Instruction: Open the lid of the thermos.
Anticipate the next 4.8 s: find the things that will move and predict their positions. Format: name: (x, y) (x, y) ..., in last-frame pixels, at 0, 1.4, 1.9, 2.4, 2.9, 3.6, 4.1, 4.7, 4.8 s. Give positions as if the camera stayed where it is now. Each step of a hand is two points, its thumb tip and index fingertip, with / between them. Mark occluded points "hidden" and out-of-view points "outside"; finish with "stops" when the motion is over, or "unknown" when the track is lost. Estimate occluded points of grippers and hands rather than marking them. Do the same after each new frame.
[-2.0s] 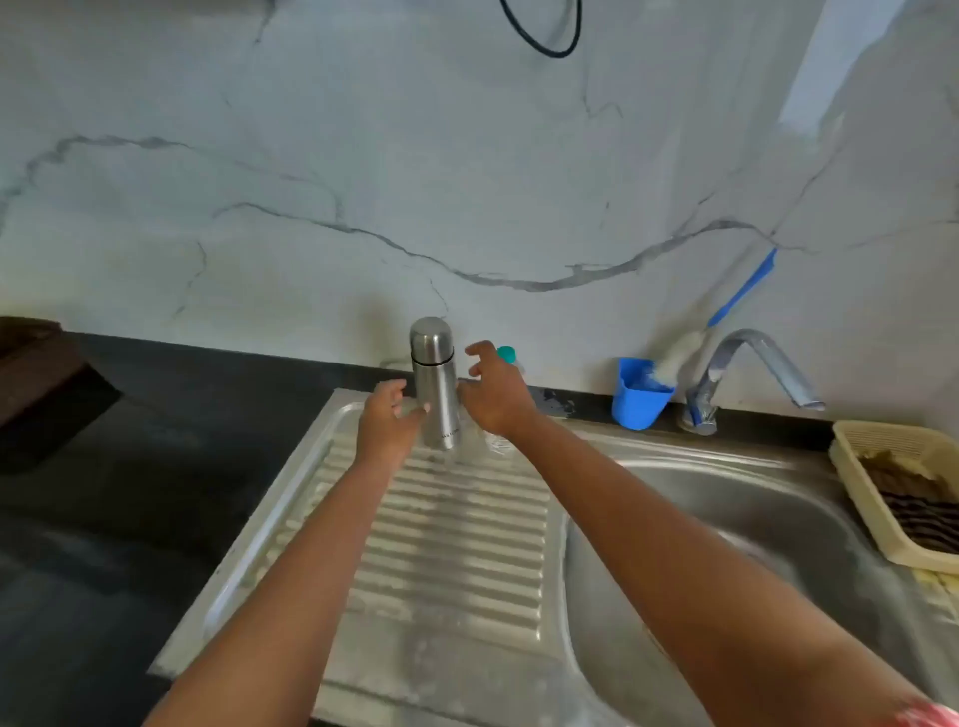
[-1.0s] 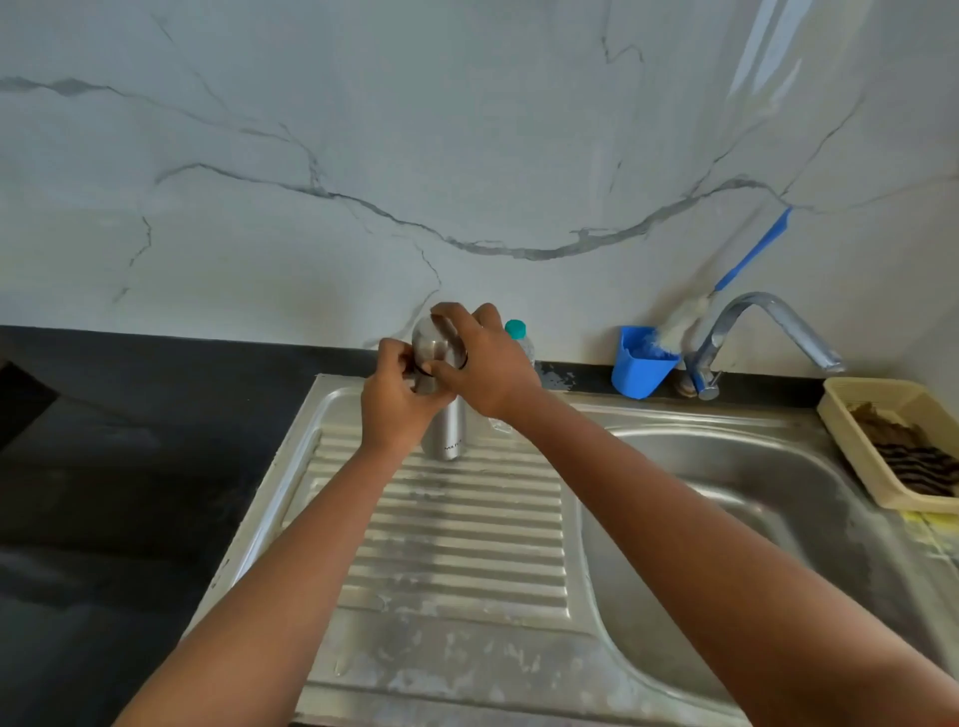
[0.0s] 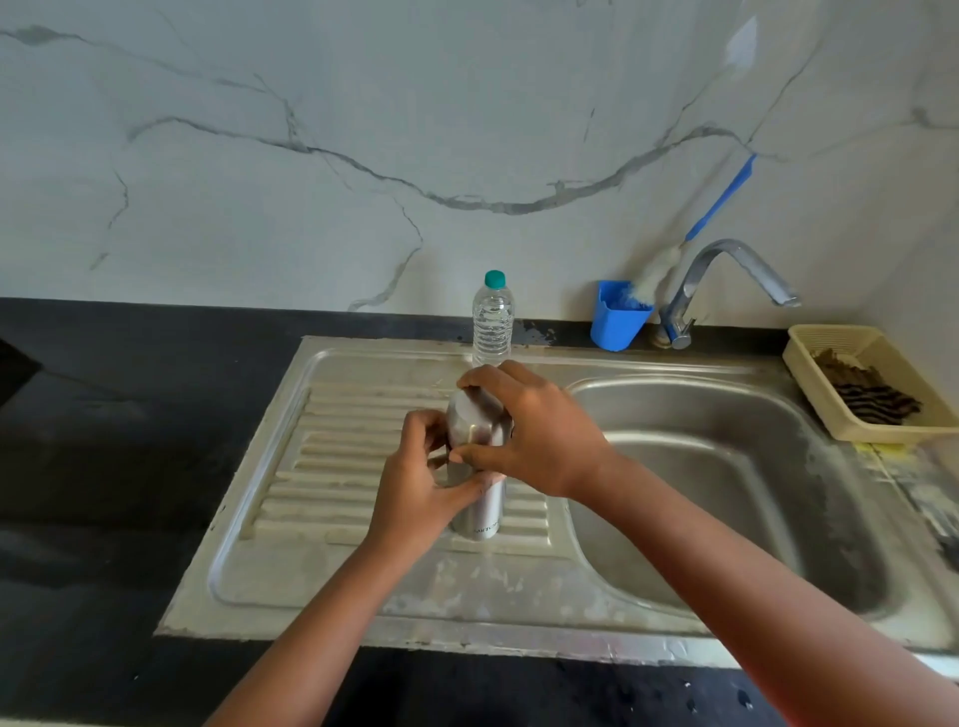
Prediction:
steel thermos body: (477, 489) (482, 489) (484, 494) (483, 500) (482, 498) (485, 494) (462, 519) (472, 526) (471, 526)
steel thermos cap: (475, 420) (478, 430) (475, 422) (472, 428) (480, 414) (535, 459) (505, 449) (509, 463) hidden
black thermos stopper: hidden hidden hidden hidden hidden (485, 428) (460, 459) (470, 470) (463, 469)
left hand: (505, 476)/(457, 425) (518, 486)/(493, 435) (519, 488)/(499, 446) (515, 491)/(491, 431) (517, 486)/(490, 427) (522, 487)/(488, 429) (499, 514)/(465, 451) (510, 524)/(474, 460) (507, 525)/(479, 463)
right hand: (455, 452)/(460, 381) (471, 460)/(438, 407) (444, 435)/(484, 386) (457, 435)/(455, 398) (465, 434)/(469, 378) (533, 482)/(530, 439) (502, 468)/(497, 424) (444, 394)/(469, 424) (411, 472)/(457, 448)

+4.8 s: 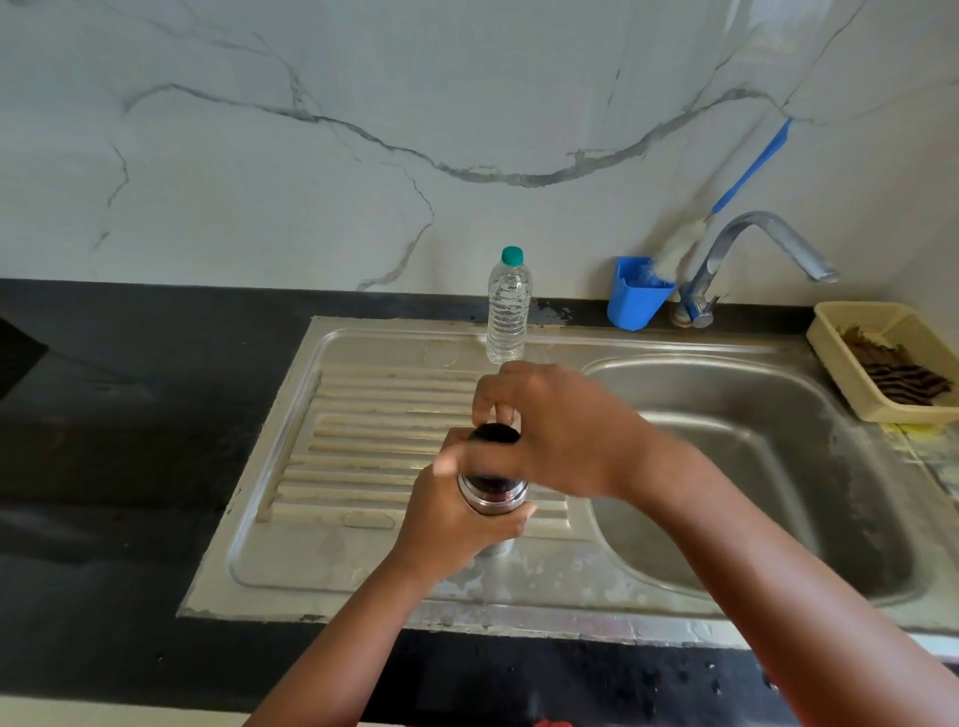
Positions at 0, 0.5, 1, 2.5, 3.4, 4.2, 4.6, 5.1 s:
steel thermos body: (494, 510) (496, 545) (505, 558) (509, 564) (517, 564) (515, 551) stops
black thermos stopper: (493, 454) (485, 466) (492, 492) (499, 492) (506, 495) (552, 440) (535, 492) (535, 493)
left hand: (533, 510)/(503, 447) (537, 526)/(504, 459) (546, 541)/(510, 474) (546, 550)/(509, 486) (554, 549)/(503, 471) stops
right hand: (442, 458)/(484, 432) (455, 497)/(480, 445) (487, 530)/(490, 477) (504, 509)/(485, 473) (523, 524)/(472, 483) (552, 473)/(538, 411) (541, 514)/(526, 465) (550, 494)/(547, 449)

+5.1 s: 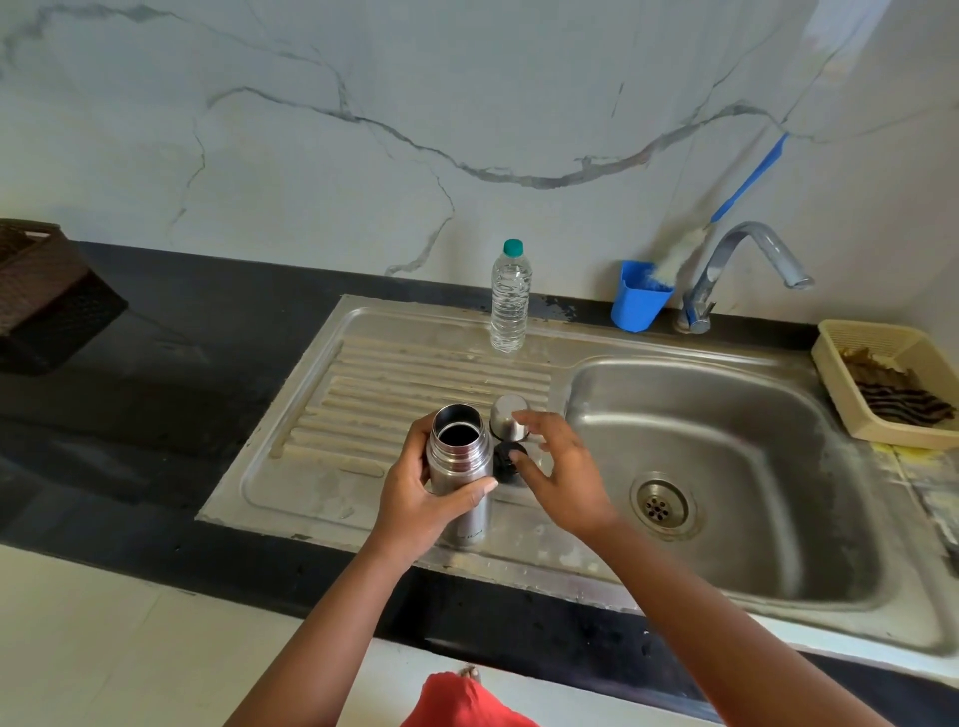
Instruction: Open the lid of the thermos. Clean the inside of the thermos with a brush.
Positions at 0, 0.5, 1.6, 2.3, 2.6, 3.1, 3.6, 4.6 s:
steel thermos body: (462, 484) (465, 480) (648, 481) (708, 504) (728, 488) (745, 457) (727, 461) (712, 465)
left hand: (496, 486)/(461, 419) (485, 525)/(453, 463) (664, 499)/(643, 452) (747, 471)/(703, 481) (728, 414)/(731, 464) (712, 391)/(719, 437) (707, 427)/(703, 449) (704, 439)/(675, 439)
right hand: (513, 453)/(515, 415) (453, 510)/(467, 427) (660, 445)/(665, 459) (710, 452)/(705, 480) (741, 442)/(722, 472) (765, 434)/(731, 458) (751, 440)/(725, 468) (724, 435)/(745, 426)

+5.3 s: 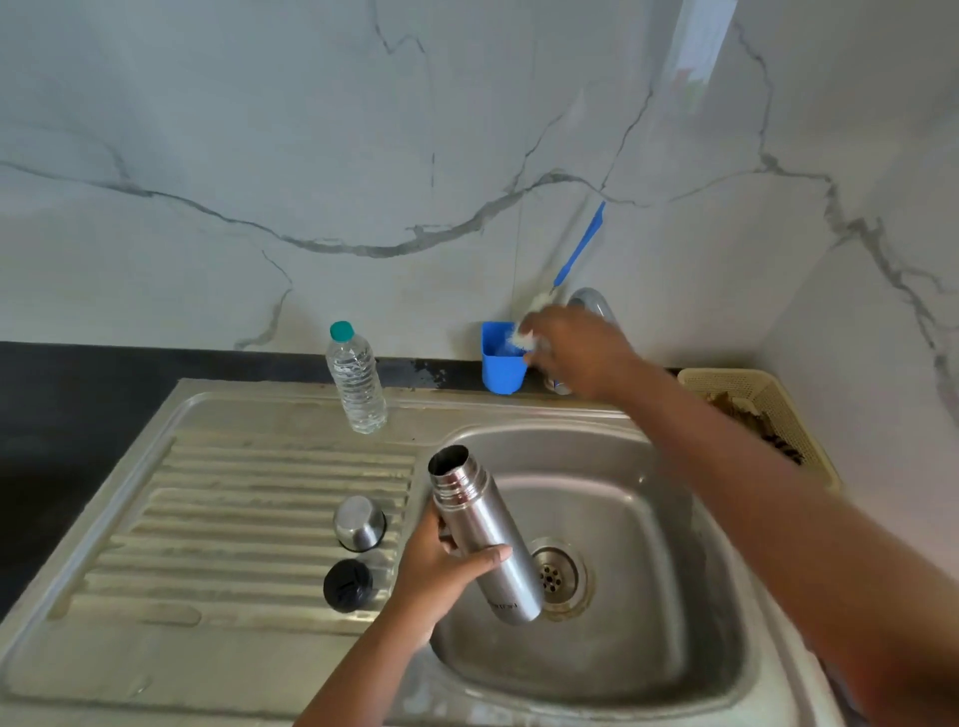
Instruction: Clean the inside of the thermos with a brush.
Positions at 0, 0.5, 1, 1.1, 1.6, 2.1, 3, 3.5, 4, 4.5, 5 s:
steel thermos body: (487, 534) (467, 533) (471, 534) (471, 536) (476, 551) (475, 561) (483, 509) (505, 455) (521, 488) (527, 519) (511, 524)
blue and white bottle brush: (550, 295) (547, 291) (574, 275) (572, 286) (572, 341) (580, 361) (652, 392) (771, 467) (730, 422) (709, 437) (650, 488)
left hand: (510, 560)/(474, 502) (481, 549)/(438, 484) (481, 543)/(441, 489) (483, 548)/(444, 492) (489, 561)/(447, 503) (489, 569)/(445, 511) (513, 538)/(472, 462) (518, 489)/(492, 406) (531, 525)/(509, 444) (531, 564)/(527, 480) (523, 570)/(534, 485)
right hand: (527, 355)/(523, 330) (574, 284)/(565, 286) (599, 270)/(599, 277) (592, 293)/(585, 295) (599, 353)/(591, 350) (603, 365)/(600, 360) (692, 412)/(686, 435) (815, 480)/(806, 502) (788, 404)/(752, 421) (763, 427)/(738, 442) (693, 473)/(684, 496)

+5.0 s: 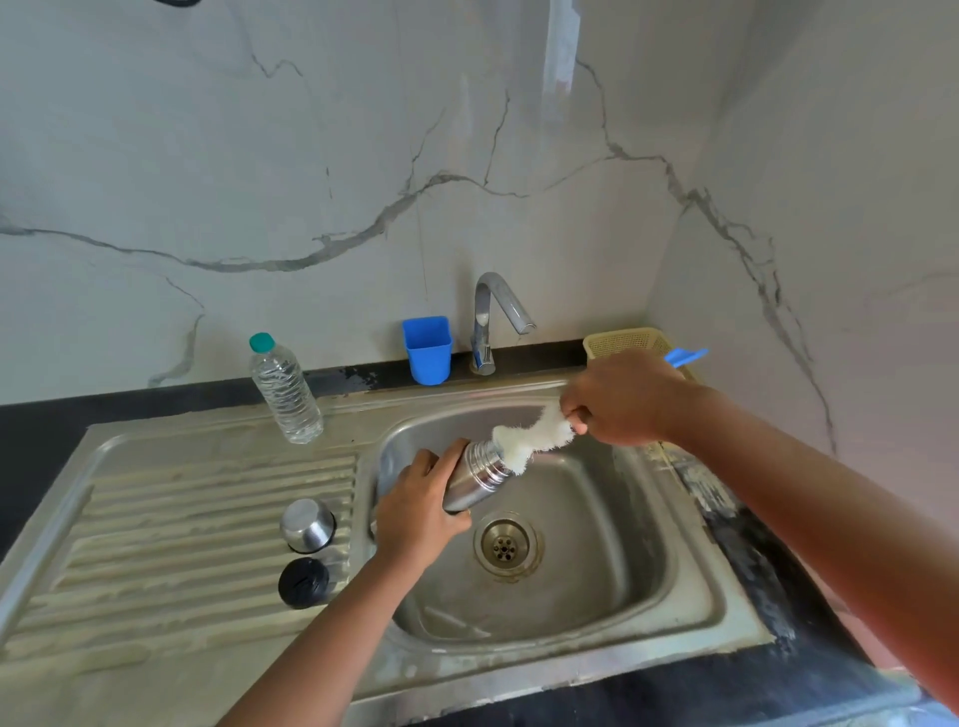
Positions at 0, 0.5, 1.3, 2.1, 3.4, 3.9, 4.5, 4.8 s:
steel thermos body: (450, 489) (400, 472) (405, 467) (402, 465) (390, 483) (379, 491) (358, 494) (358, 488)
blue and white bottle brush: (557, 426) (535, 459) (504, 461) (505, 450) (500, 478) (496, 483) (486, 487) (487, 482)
left hand: (468, 527)/(465, 450) (410, 511)/(435, 429) (414, 515)/(427, 429) (407, 515)/(418, 441) (399, 528)/(420, 459) (388, 539)/(413, 469) (369, 543)/(393, 471) (372, 539)/(393, 464)
right hand: (586, 404)/(583, 424) (574, 455)/(572, 473) (538, 458)/(525, 454) (552, 447)/(541, 443) (539, 495)/(519, 482) (554, 504)/(534, 486) stops

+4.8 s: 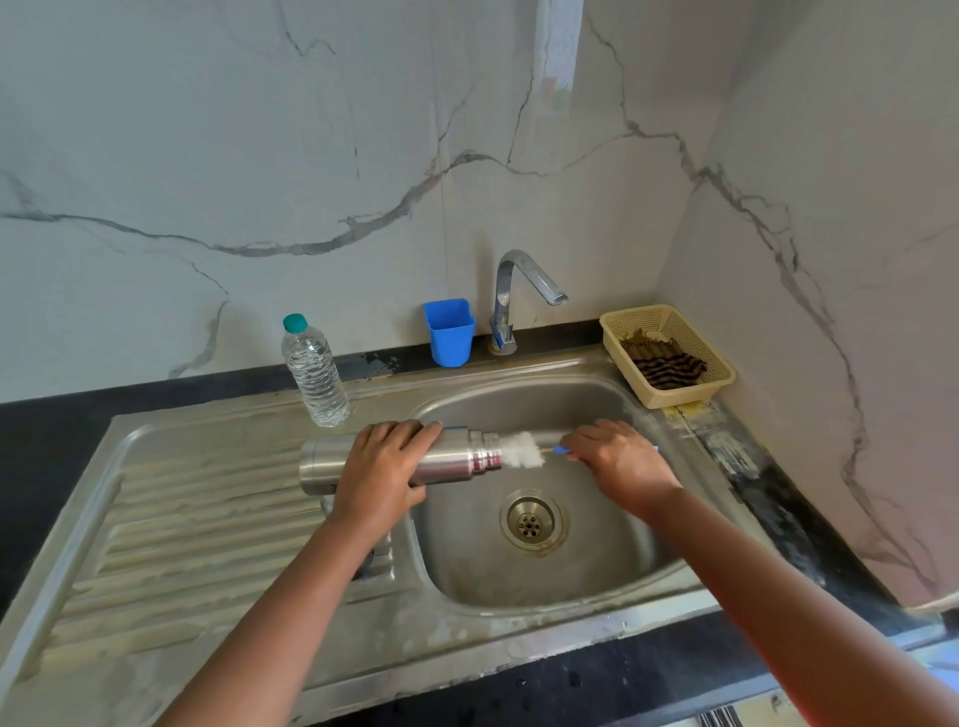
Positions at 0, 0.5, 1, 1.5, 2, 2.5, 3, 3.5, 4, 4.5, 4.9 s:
steel thermos body: (402, 459) (392, 445) (367, 436) (359, 433) (369, 424) (379, 425) (388, 410) (390, 408) (382, 398) (436, 430) (448, 443)
blue and white bottle brush: (523, 451) (525, 447) (543, 455) (544, 441) (554, 442) (568, 441) (585, 426) (600, 415) (643, 430) (602, 344) (512, 280)
left hand: (416, 508)/(436, 434) (404, 492)/(425, 423) (376, 482)/(398, 413) (368, 479)/(391, 410) (377, 468)/(400, 402) (386, 469)/(411, 404) (391, 450)/(425, 385) (396, 452)/(427, 382) (391, 433)/(391, 357) (460, 415)/(431, 389) (454, 418)/(438, 416)
right hand: (585, 463)/(567, 449) (569, 447)/(577, 467) (582, 447)/(593, 475) (595, 438)/(594, 450) (598, 438)/(605, 459) (607, 434)/(622, 460) (633, 425)/(635, 439) (652, 419)/(653, 425) (685, 430)/(687, 441) (659, 350)/(650, 354) (545, 275)/(532, 259)

